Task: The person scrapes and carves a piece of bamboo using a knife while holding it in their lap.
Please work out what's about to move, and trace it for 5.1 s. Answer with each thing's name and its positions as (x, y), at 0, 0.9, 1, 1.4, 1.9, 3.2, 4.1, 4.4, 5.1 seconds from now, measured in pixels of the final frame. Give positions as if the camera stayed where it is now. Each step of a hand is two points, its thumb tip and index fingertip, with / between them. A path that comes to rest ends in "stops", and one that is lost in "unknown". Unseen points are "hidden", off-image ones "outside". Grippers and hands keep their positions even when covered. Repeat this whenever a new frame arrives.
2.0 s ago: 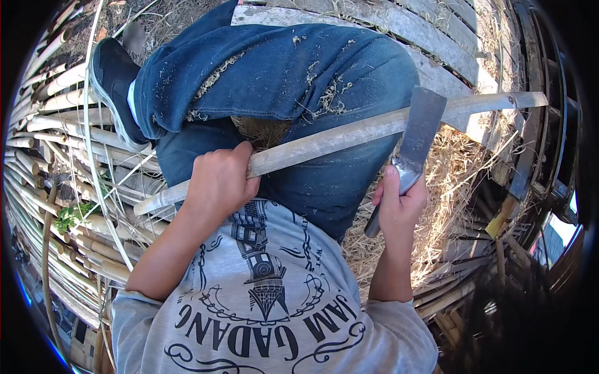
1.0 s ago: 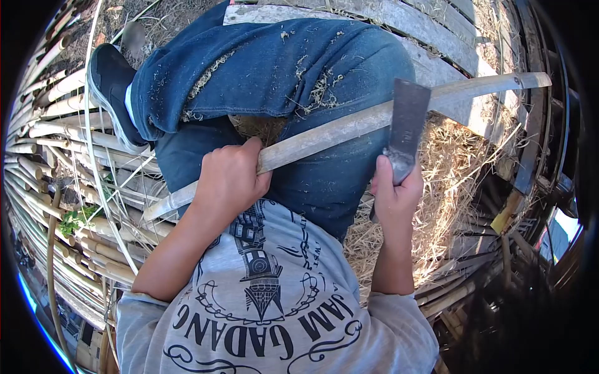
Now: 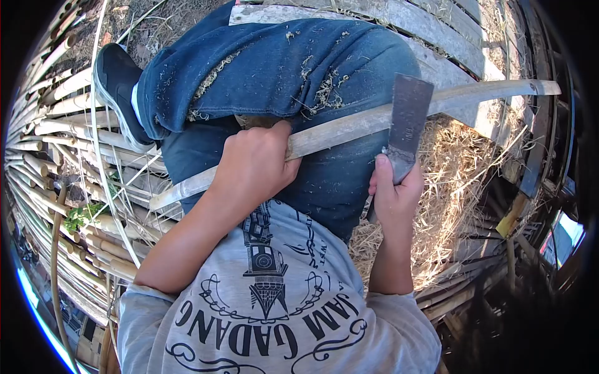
flat bamboo strip: (351, 127) (354, 128) (359, 126) (360, 124) (378, 106) (339, 96) (368, 104) (360, 106) (374, 98)
broad knife with metal handle: (401, 150) (392, 153) (396, 151) (400, 143) (379, 146) (428, 114) (464, 132) (454, 127) (503, 147)
left hand: (289, 153)/(278, 140) (296, 156)/(289, 149) (296, 158)/(291, 151) (296, 159)/(291, 155) (295, 159)/(285, 158) (217, 204)/(213, 189) (285, 171)/(274, 170) (279, 172)/(269, 171) (284, 177)/(270, 189)
right hand: (376, 153)/(383, 157) (370, 162)/(374, 157) (376, 160)/(380, 155) (383, 157)/(392, 157) (368, 163)/(382, 165) (416, 127)/(435, 113) (454, 140)/(475, 133) (444, 137)/(466, 125) (498, 152)/(505, 155)

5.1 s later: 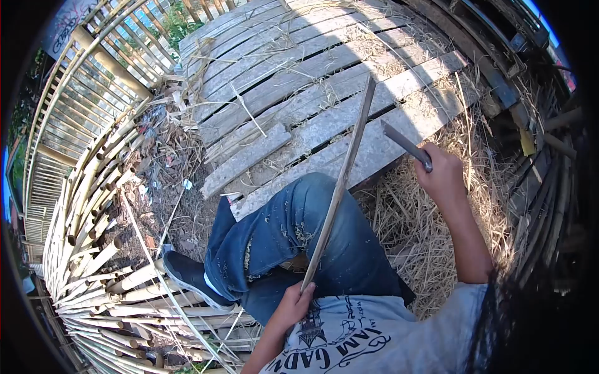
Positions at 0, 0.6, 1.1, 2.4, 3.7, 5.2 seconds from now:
flat bamboo strip: (333, 208) (332, 221) (331, 220) (296, 216) (334, 215) (338, 214)
broad knife with metal handle: (417, 153) (366, 162) (376, 154) (339, 201) (375, 172) (376, 163)
left hand: (313, 284)/(312, 294) (315, 286)/(313, 298) (312, 290)/(312, 302) (289, 280)/(287, 295) (310, 290)/(309, 304) (311, 293)/(309, 308)
right hand: (417, 161)/(424, 155) (366, 165)/(371, 152) (373, 157)/(380, 145) (347, 208)/(358, 202) (394, 184)/(398, 173) (397, 158)/(401, 148)

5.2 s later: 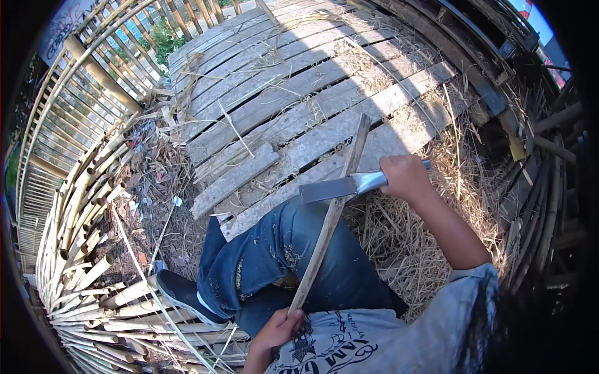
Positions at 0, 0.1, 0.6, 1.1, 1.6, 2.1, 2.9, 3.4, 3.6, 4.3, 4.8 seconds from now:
flat bamboo strip: (327, 234) (325, 234) (293, 225) (313, 237) (316, 241) (307, 239) (315, 255) (273, 261) (294, 246) (305, 260) (303, 254)
broad knife with metal handle: (363, 182) (382, 134) (393, 143) (351, 206) (355, 188) (445, 144) (355, 199) (446, 139) (426, 161) (356, 180) (437, 172)
left hand: (302, 311)/(301, 325) (300, 314)/(299, 328) (281, 312)/(280, 326) (288, 311)/(286, 328) (295, 317)/(296, 331) (287, 324)/(287, 337) (294, 325)/(302, 336) (269, 339)/(271, 351) (274, 334)/(276, 346) (292, 335)/(301, 344) (284, 326)/(280, 344)
right hand: (385, 177)/(389, 167) (398, 146)/(405, 141) (406, 160)/(412, 159) (369, 210)/(375, 201) (369, 188)/(373, 178) (441, 154)/(446, 159) (365, 197)/(371, 187) (444, 150)/(448, 153) (421, 171)/(424, 172) (367, 183)/(371, 173) (428, 187)/(437, 197)

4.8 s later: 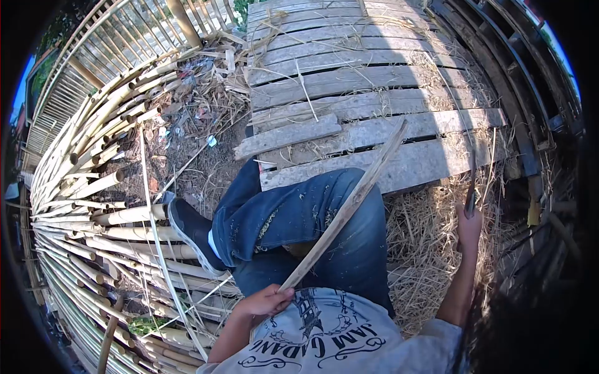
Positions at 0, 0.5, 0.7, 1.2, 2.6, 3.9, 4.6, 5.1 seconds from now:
flat bamboo strip: (337, 224) (340, 229) (340, 223) (336, 221) (330, 220) (351, 230) (337, 221) (352, 218)
broad knife with metal handle: (471, 196) (414, 173) (411, 172) (395, 178) (449, 191) (433, 201) (448, 175) (429, 166)
left hand: (293, 290)/(281, 307) (303, 291)/(298, 307) (299, 288)/(298, 303) (302, 291)/(299, 303) (292, 290)/(285, 305) (296, 297)/(285, 312) (289, 296)/(281, 311) (293, 271)/(290, 250)
right hand: (459, 207)/(463, 219) (420, 179)/(426, 180) (414, 180)/(420, 179) (405, 182)/(411, 177) (442, 204)/(445, 209) (431, 210)/(437, 213) (434, 182)/(436, 190) (406, 167)/(407, 169)

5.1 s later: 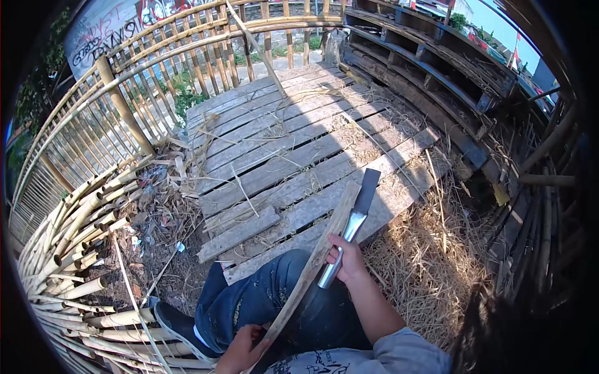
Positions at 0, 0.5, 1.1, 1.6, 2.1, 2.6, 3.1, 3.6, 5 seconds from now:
flat bamboo strip: (299, 290) (285, 307) (287, 305) (292, 297) (289, 303) (294, 292) (299, 285) (307, 283) (296, 292)
broad knife with metal handle: (352, 226) (338, 243) (337, 243) (338, 243) (336, 245) (337, 242) (343, 239) (340, 265) (339, 261)
left hand: (268, 343)/(262, 328) outside outside outside outside (279, 331)/(269, 323) (277, 324)/(274, 341) (285, 325)/(283, 343) (279, 350)/(277, 366)
right hand: (330, 236)/(334, 236) (321, 239)/(324, 244) (321, 238)/(324, 241) (322, 238)/(324, 242) (323, 237)/(323, 243) (322, 239)/(322, 243) (328, 239)/(327, 244) (343, 272)/(351, 271) (349, 263)/(354, 260)

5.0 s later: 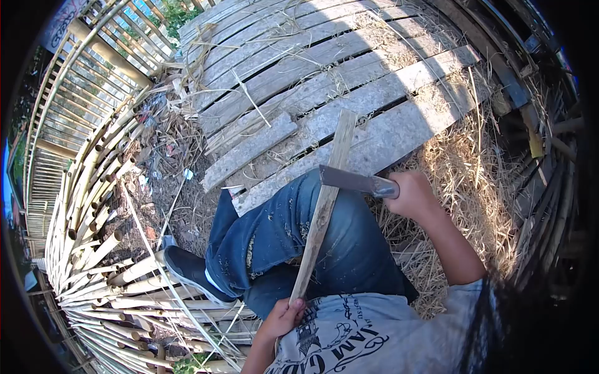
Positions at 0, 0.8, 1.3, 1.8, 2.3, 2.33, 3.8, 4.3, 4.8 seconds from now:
flat bamboo strip: (319, 223) (327, 224) (328, 227) (337, 236) (334, 234) (335, 234) (337, 239) (314, 243) (318, 248)
broad knife with metal handle: (374, 186) (411, 170) (371, 197) (446, 117) (371, 193) (376, 180) (397, 162) (381, 173) (380, 182)
left hand: (299, 299)/(297, 317) (300, 297)/(299, 308) (309, 294)/(306, 301) (308, 301)/(306, 303) (312, 299)/(310, 300) (312, 299)/(310, 301) (305, 302)/(301, 305) (294, 304)/(289, 308) (297, 313)/(291, 314)
right hand: (387, 190)/(393, 186) (399, 184)/(407, 194) (386, 201)/(394, 196) (446, 134)/(452, 140) (387, 191)/(391, 183) (393, 184)/(397, 177) (384, 183)/(394, 183) (377, 189)/(374, 195) (382, 192)/(388, 209)

